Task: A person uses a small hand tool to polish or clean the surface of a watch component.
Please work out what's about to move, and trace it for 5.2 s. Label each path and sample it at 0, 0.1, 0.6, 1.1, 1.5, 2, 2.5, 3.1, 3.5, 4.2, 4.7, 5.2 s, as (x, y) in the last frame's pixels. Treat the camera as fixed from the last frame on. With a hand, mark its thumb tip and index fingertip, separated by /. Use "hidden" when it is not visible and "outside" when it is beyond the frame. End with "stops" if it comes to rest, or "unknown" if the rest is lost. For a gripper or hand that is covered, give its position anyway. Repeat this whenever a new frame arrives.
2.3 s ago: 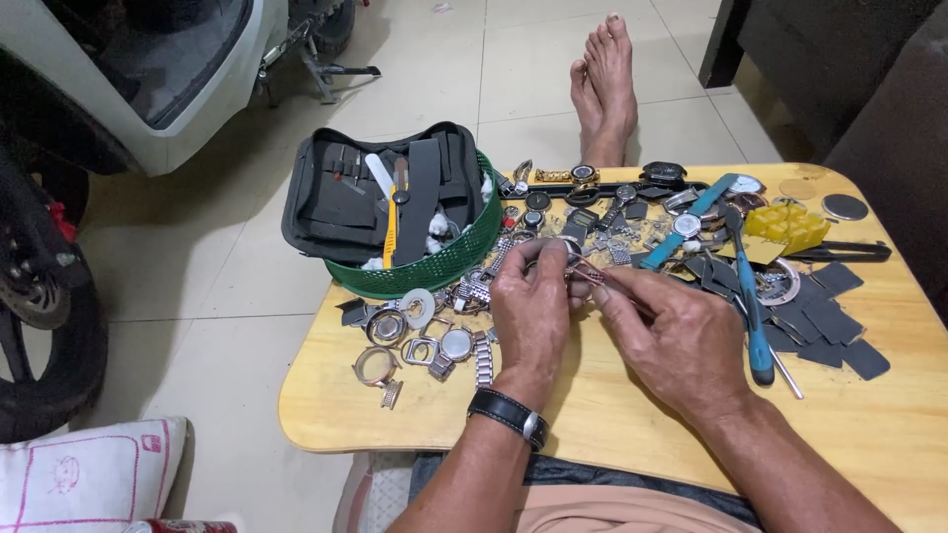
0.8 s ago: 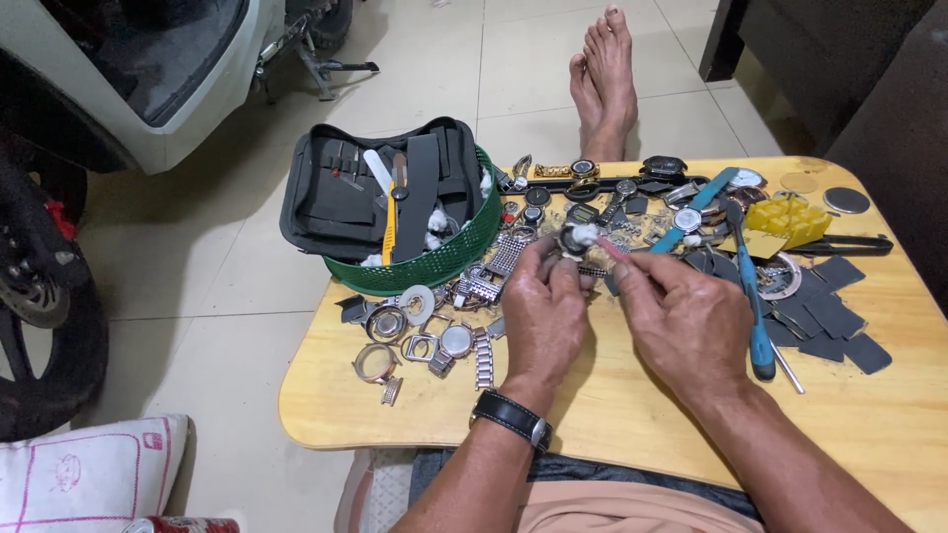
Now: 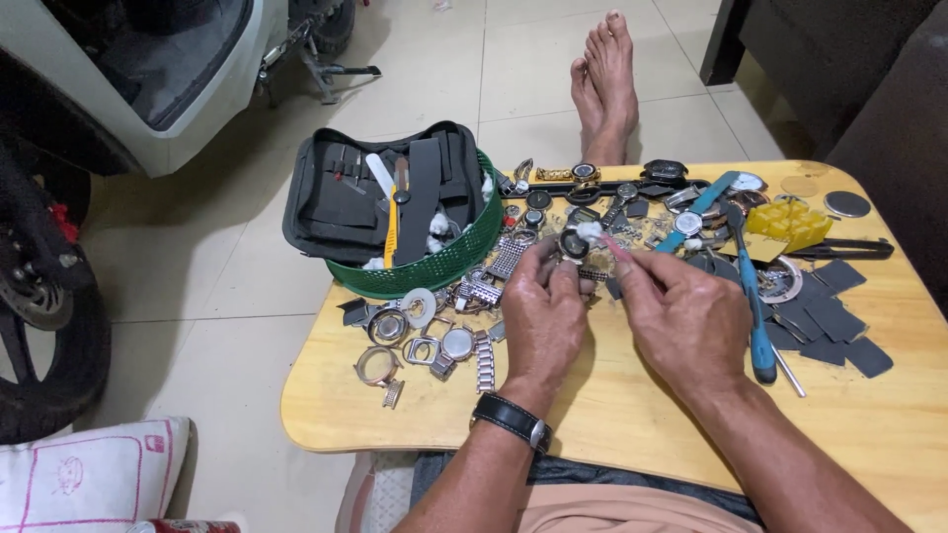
metal tweezers: (615, 249) (610, 262) (618, 257) (611, 267) (620, 244) (612, 273) (615, 282) (612, 271) (611, 266) (621, 258) (627, 253) (618, 260)
white cotton wad: (590, 231) (580, 244) (593, 242) (581, 249) (595, 225) (582, 254) (582, 252) (583, 258) (582, 251) (596, 241) (603, 237) (590, 243)
left hand: (564, 267)/(558, 238) (561, 266)/(555, 237) (565, 261)/(553, 235) (568, 265)/(560, 241) (576, 268)/(572, 237) (571, 269)/(564, 237) (566, 250)/(562, 241) (566, 267)/(560, 241) (571, 272)/(570, 240) (569, 269)/(567, 237) (571, 269)/(569, 241) (577, 268)/(583, 241)
right hand: (630, 265)/(626, 258) (627, 281)/(622, 274) (636, 275)/(631, 267) (622, 286)/(619, 275) (638, 258)/(635, 250) (627, 285)/(620, 281) (624, 292)/(618, 279) (626, 287)/(620, 279) (626, 283)/(619, 275) (638, 276)/(632, 269) (642, 268)/(644, 260) (631, 280)/(627, 268)

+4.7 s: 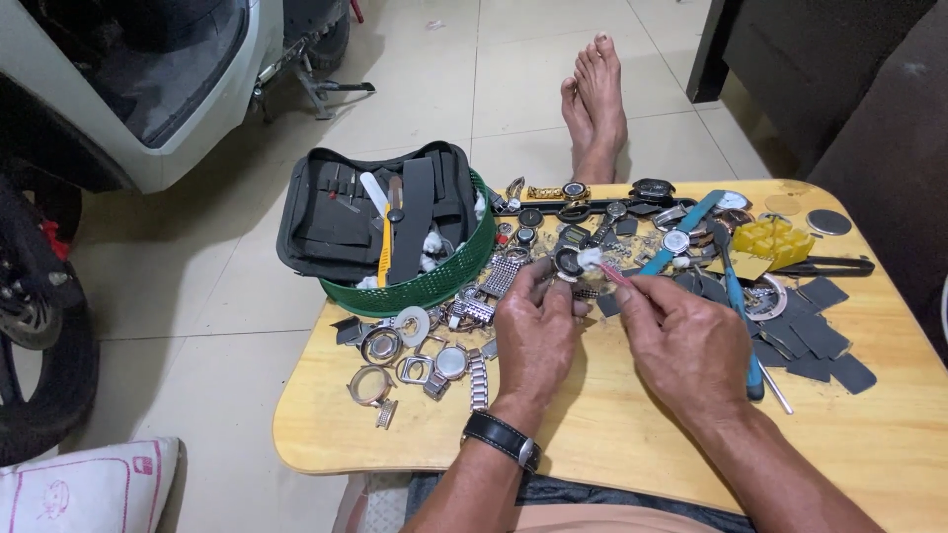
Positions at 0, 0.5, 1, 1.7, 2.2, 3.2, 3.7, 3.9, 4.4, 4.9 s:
metal wristwatch: (569, 264) (574, 268) (584, 267) (593, 269) (599, 269) (604, 273) stops
metal tweezers: (613, 274) (604, 280) (614, 284) (629, 277) (630, 278) (627, 288) (632, 285) (636, 288) (629, 294) (630, 294)
white cotton wad: (590, 258) (577, 264) (582, 266) (600, 254) (603, 256) (598, 270) (606, 262) (610, 267) (601, 275) (602, 275)
left hand: (559, 289)/(557, 262) (565, 289)/(570, 262) (577, 291)/(573, 261) (586, 291)/(581, 261) (589, 293)/(587, 262) (605, 296)/(600, 263) (600, 301)/(590, 268) stops
right hand: (628, 288)/(629, 280) (617, 300)/(613, 288) (624, 303)/(624, 285) (639, 299)/(634, 284) (638, 300)/(638, 287) (638, 313)/(634, 299) (641, 309)/(646, 297) (645, 313)/(646, 303) (639, 318)/(634, 310) (637, 318)/(638, 318)

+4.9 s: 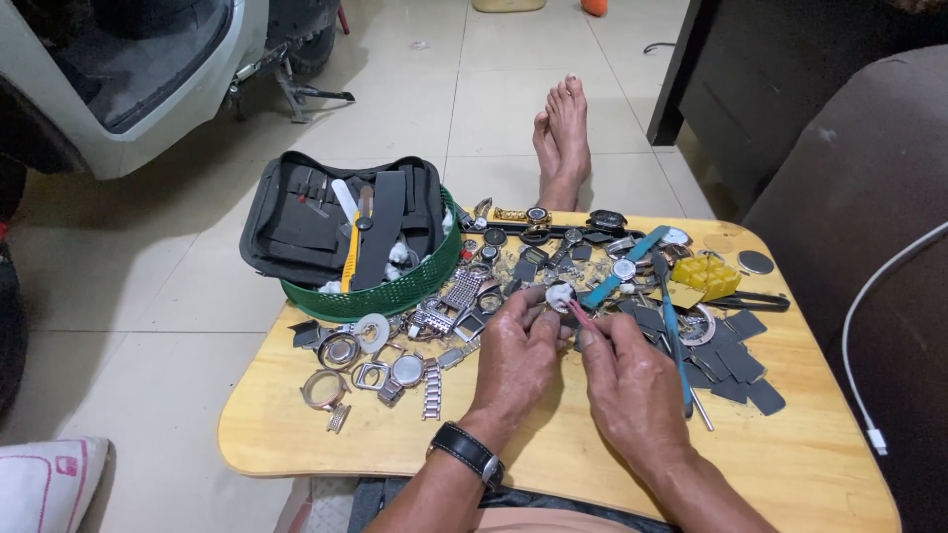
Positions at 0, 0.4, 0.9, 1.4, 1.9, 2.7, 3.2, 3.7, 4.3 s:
white cotton wad: (558, 296) (576, 289) (574, 287) (554, 298) (569, 284) (551, 300) (563, 294) stops
left hand: (553, 317)/(550, 289) (557, 318)/(562, 290) (558, 323)/(563, 294) (549, 311)/(542, 284) (553, 318)/(560, 297) (540, 298)/(548, 292) (548, 316)/(555, 297) (555, 319)/(552, 293) (553, 307)/(552, 292)

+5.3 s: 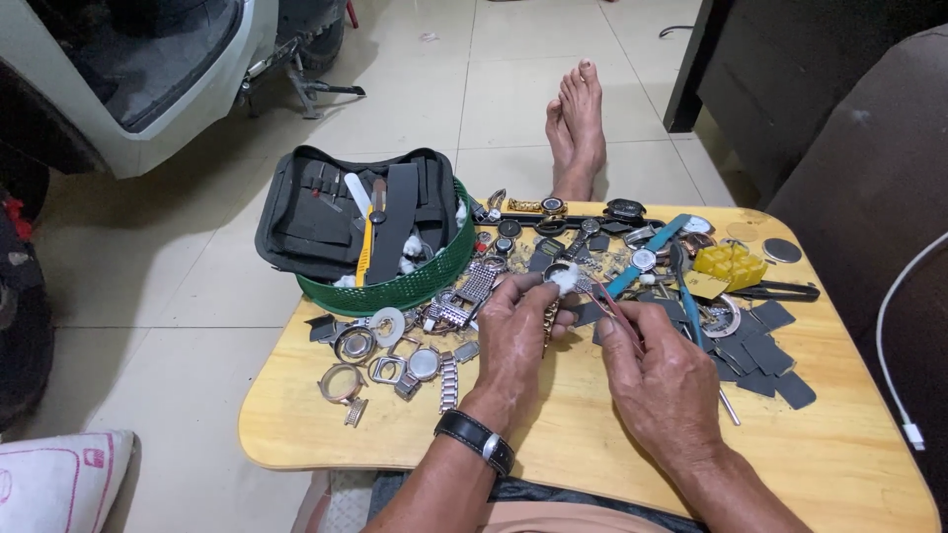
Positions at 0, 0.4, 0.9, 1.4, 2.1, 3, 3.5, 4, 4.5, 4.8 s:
metal wristwatch: (560, 278) (561, 278) (572, 285) (570, 281) (571, 279) (576, 289) (580, 288) (581, 286) (577, 283) (585, 287)
white cotton wad: (566, 278) (564, 279) (580, 282) (582, 284) (591, 279) (580, 289) (582, 285) (599, 281) (586, 288) (577, 286)
left hand: (551, 288)/(556, 278) (551, 291)/(556, 277) (567, 310)/(565, 284) (566, 310)/(560, 280) (562, 309)/(561, 279) (568, 293)/(572, 290) (576, 312)/(583, 288) (569, 309)/(565, 281) (567, 306)/(567, 279) (577, 308)/(581, 280)
right hand: (608, 327)/(614, 314) (601, 335)/(606, 317) (619, 322)/(622, 320) (619, 323)/(619, 325) (624, 322)/(628, 319) (609, 338)/(612, 313) (615, 327)/(616, 310) (631, 321)/(629, 313) (618, 331)/(619, 316) (611, 331)/(609, 315)

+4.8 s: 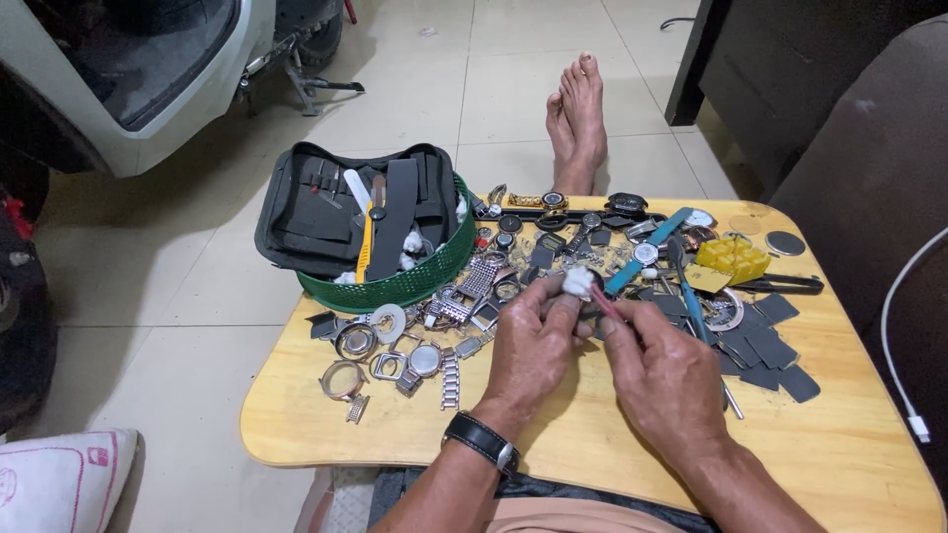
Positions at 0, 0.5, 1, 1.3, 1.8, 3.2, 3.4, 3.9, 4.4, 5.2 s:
left hand: (578, 304)/(581, 275) (573, 303)/(574, 277) (561, 286)/(566, 280) (567, 288)/(575, 282) (574, 311)/(571, 276) (574, 303)/(568, 276) (573, 282)/(568, 278) (565, 283)/(563, 279) (572, 307)/(571, 280) (573, 305)/(569, 275)

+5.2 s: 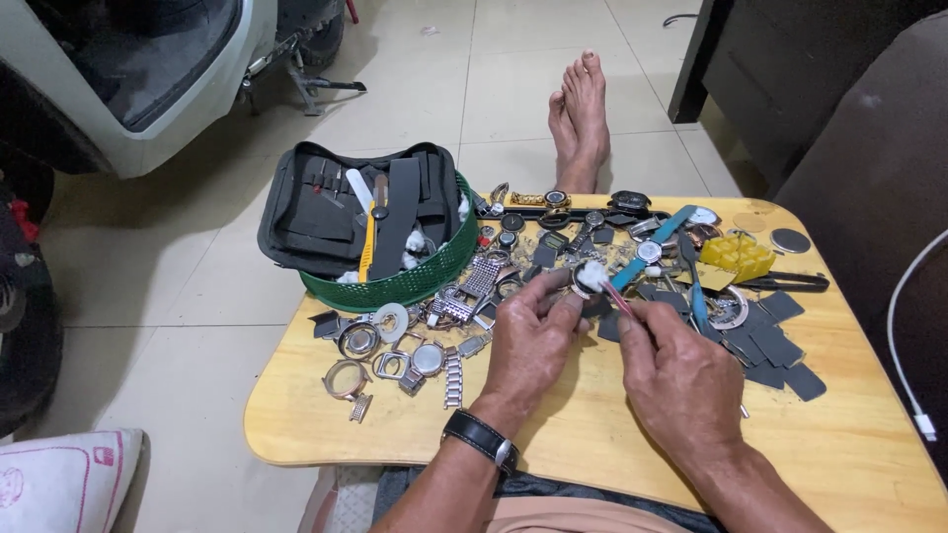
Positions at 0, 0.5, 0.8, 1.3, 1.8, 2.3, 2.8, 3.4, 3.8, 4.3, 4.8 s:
white cotton wad: (592, 274) (599, 267) (599, 268) (595, 279) (584, 280) (577, 277) (585, 289) (589, 285) (590, 285) (590, 294) (595, 284)
left hand: (575, 304)/(571, 274) (579, 307)/(576, 273) (576, 305)/(574, 270) (572, 298)/(566, 271) (569, 282)/(567, 276) (562, 279)/(561, 273) (578, 292)/(577, 287) (576, 310)/(577, 278) (581, 290)/(577, 283) (584, 300)/(581, 292) (580, 307)/(586, 282)
right hand: (630, 323)/(630, 313) (629, 315)/(630, 308) (631, 314)/(632, 307) (635, 324)/(633, 318) (621, 339)/(625, 315) (619, 344)/(623, 317) (625, 338)/(624, 313) (634, 326)/(630, 314) (630, 332)/(625, 316) (628, 338)/(624, 314) (634, 323)/(631, 310)

